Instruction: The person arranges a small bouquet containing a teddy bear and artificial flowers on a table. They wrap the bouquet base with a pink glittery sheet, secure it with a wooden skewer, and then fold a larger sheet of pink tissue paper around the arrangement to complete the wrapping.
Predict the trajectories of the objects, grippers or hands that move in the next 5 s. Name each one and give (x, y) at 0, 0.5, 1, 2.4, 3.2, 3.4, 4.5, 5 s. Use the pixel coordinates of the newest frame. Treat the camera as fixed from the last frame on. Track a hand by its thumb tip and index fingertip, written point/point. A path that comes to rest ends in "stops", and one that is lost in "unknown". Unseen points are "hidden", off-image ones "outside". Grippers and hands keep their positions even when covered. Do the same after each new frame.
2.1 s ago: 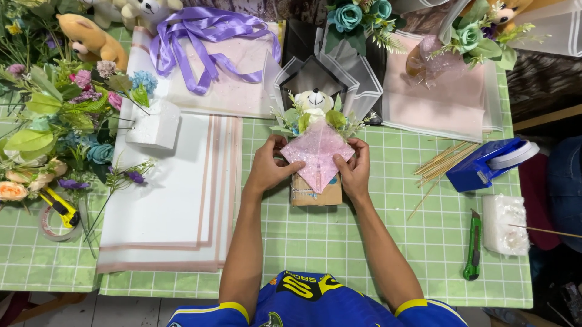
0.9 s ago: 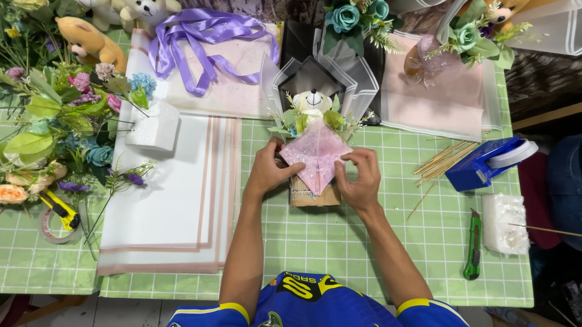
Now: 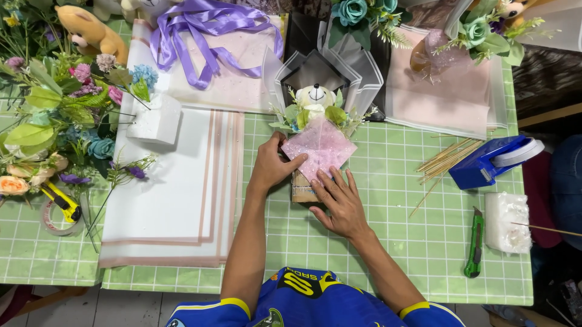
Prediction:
left hand: (307, 155)/(285, 145) (305, 156)/(285, 145) (303, 153)/(286, 146) (315, 168)/(318, 164) (317, 176)/(319, 167) (318, 182)/(319, 166) (317, 175)/(318, 166) (315, 169)/(318, 165)
right hand: (307, 207)/(309, 181) (309, 206)/(308, 181) (312, 204)/(308, 179) (313, 205)/(309, 180) (320, 208)/(321, 180) (321, 207)/(319, 184) (494, 174)/(489, 173) (503, 172)/(495, 170)

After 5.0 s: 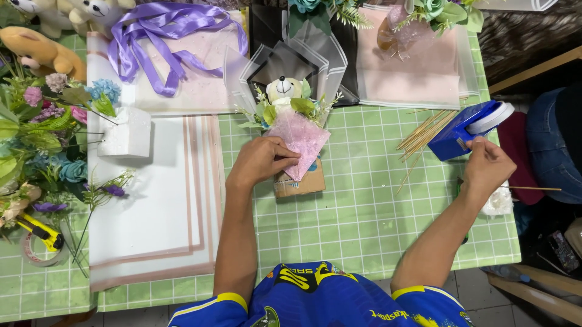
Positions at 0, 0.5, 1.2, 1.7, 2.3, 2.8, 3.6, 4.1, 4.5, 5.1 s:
strip of clear tape: (467, 143) (460, 143) (433, 159) (357, 161) (297, 184) (298, 182) (297, 182) hidden hidden hidden
left hand: (296, 161)/(299, 156) (298, 161)/(298, 157) (298, 162)/(298, 155) (294, 168)/(298, 158) (295, 168)/(298, 157) (297, 174)/(298, 158) stops
right hand: (478, 139)/(471, 138) (469, 141)/(481, 146) (441, 153)/(441, 153) (360, 160)/(358, 163) (306, 190)/(299, 183) (306, 186)/(300, 182) (313, 184)/(302, 181) (327, 188)/(305, 195) (309, 194)/(298, 181) (313, 205)/(299, 192)

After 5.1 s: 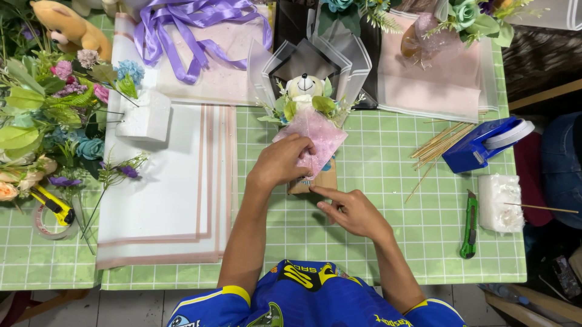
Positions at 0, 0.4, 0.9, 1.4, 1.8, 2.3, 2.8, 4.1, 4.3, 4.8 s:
left hand: (310, 175)/(311, 155) (278, 116)/(272, 129) (253, 108)/(250, 131) (249, 106)/(251, 131) (252, 109)/(257, 132) (244, 112)/(251, 128) (391, 89)/(378, 105) outside outside (431, 26)/outside
right hand: (322, 204)/(309, 190) (356, 127)/(348, 141) (351, 107)/(349, 118) (369, 105)/(357, 119) (364, 106)/(349, 123) (365, 106)/(351, 122) (379, 113)/(391, 89) (380, 100)/(390, 88) (382, 101)/(386, 92) (399, 90)/(397, 88)

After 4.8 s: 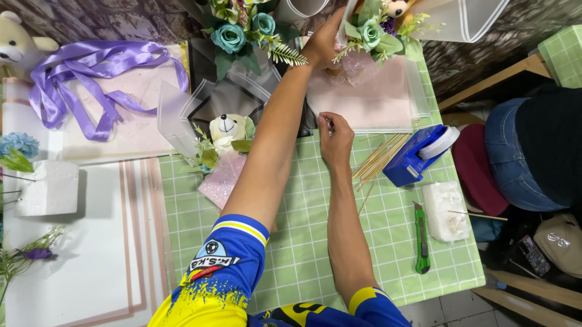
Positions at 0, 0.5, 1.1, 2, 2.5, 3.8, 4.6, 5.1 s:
brown teddy bear bouquet with teal rose: (370, 35) (374, 22) (377, 6) (373, 8) (371, 9) (368, 11) (364, 18) (364, 16)
large pale pink wrapping sheet: (364, 100) (380, 86) (385, 76) (374, 78) (377, 79) (368, 77) (352, 92) (353, 92)
left hand: (345, 48)/(353, 5) (362, 35)/outside (359, 18)/outside (352, 25)/outside (343, 31)/outside (347, 30)/outside (342, 37)/outside (343, 35)/(340, 1)
right hand: (321, 118)/(320, 115) (360, 116)/(354, 108) (370, 117)/(373, 104) (347, 113)/(350, 111) (352, 114)/(352, 106) (387, 120)/(417, 131) (377, 113)/(380, 112) (390, 116)/(383, 112)

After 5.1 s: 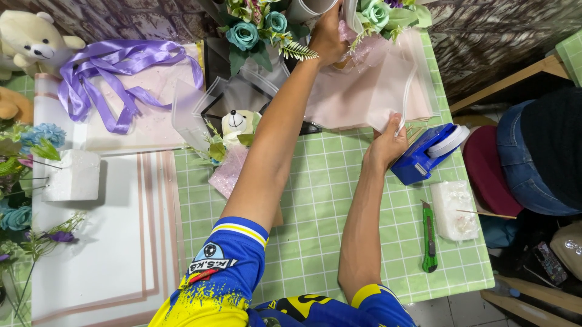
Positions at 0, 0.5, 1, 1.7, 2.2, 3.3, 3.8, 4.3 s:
brown teddy bear bouquet with teal rose: (376, 17) (376, 20) (382, 25) (381, 38) (382, 45) stops
large pale pink wrapping sheet: (364, 93) (377, 109) (424, 112) (432, 114) (423, 110) (314, 170) (325, 184) (298, 206)
left hand: (355, 36)/(352, 3) (356, 37)/(352, 3) (356, 45)/(357, 8) (341, 86)/(345, 45) (369, 122)/(351, 127) (266, 179)/(274, 147) (245, 226)/(269, 208) (240, 206)/(214, 175)
right hand: (399, 116)/(392, 112) (404, 112)/(419, 111) (436, 129)/(455, 129) (448, 130)/(464, 128) (447, 138)/(467, 130) (364, 204)/(382, 183) (356, 193)/(366, 173) (342, 193)/(348, 178)

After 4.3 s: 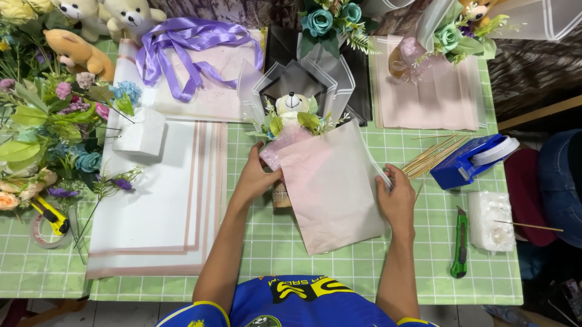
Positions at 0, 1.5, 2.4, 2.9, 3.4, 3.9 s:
white teddy bear bouquet: (293, 125) (238, 98) (224, 87) stops
pink glittery folded sheet: (283, 147) (250, 128) (233, 110) stops
large pale pink wrapping sheet: (333, 186) (329, 196) (325, 199) (341, 172) (334, 151) (321, 158)
left hand: (286, 172)/(262, 142) (255, 142)/(209, 121) (281, 143)/(269, 132) (316, 126)/(300, 99) (303, 112)/(302, 96) (316, 123)/(320, 120)
right hand: (378, 179)/(386, 166) (374, 178)/(382, 166) (373, 172)/(375, 170) (381, 139)/(387, 130) (363, 141)/(351, 132) (343, 133)/(342, 129)

